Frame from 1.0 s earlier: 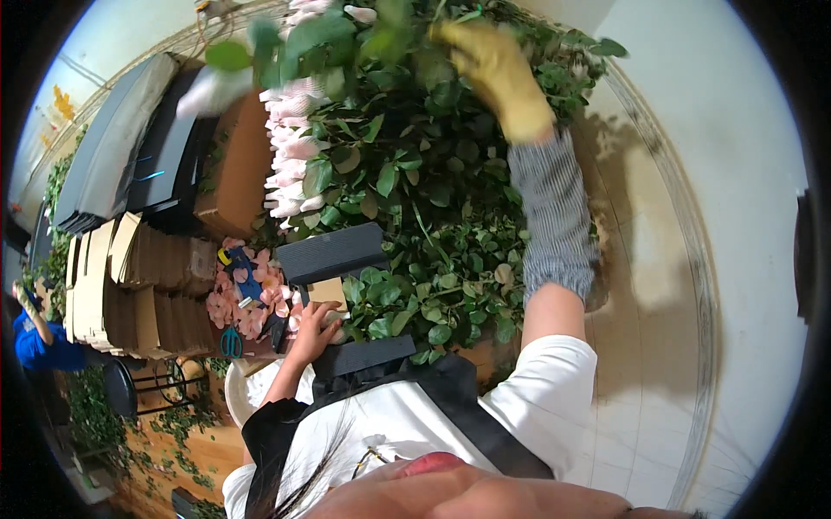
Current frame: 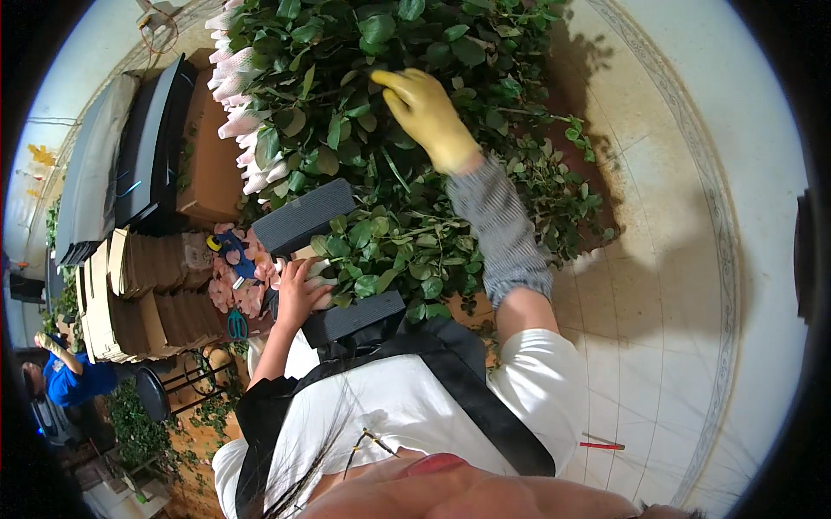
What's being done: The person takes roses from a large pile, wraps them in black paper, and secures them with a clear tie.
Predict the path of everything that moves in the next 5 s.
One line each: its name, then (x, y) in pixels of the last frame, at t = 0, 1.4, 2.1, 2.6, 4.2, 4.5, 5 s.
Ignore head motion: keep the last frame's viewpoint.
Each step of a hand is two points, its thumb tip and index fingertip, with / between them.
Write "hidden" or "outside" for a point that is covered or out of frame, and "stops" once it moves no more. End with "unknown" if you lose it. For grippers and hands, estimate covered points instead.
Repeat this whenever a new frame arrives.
pink rose with net sleeve and leafy stem: hidden (368, 75) (388, 223) (389, 239) (394, 226) stops
right hand: (389, 103)/(381, 83) (414, 76)/(404, 55) (425, 222)/(413, 217) (417, 240)/(408, 233) (603, 219)/(612, 211) (413, 56)/(403, 36) outside

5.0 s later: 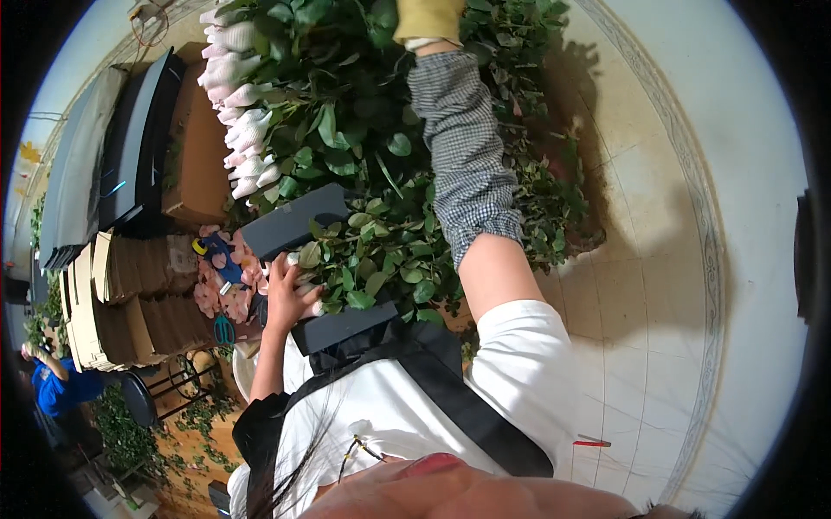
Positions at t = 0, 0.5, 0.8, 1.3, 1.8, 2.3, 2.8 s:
pink rose with net sleeve and leafy stem: (364, 19) (353, 66) (364, 108) (364, 108) (364, 108) (364, 108) hidden
pink rose with net sleeve and leafy stem: hidden hidden (355, 28) (342, 14) (382, 3) (354, 22) (366, 230)
left hand: (317, 289)/(299, 267) (317, 289)/(299, 271) (316, 289)/(298, 268) (321, 289)/(302, 267) (321, 288)/(303, 266) (326, 286)/(307, 263) (334, 285)/(320, 265)
right hand: outside (395, 84)/(387, 64) (387, 42)/(385, 35) (398, 23)/(389, 3) outside (394, 4)/outside (395, 214)/(389, 219)

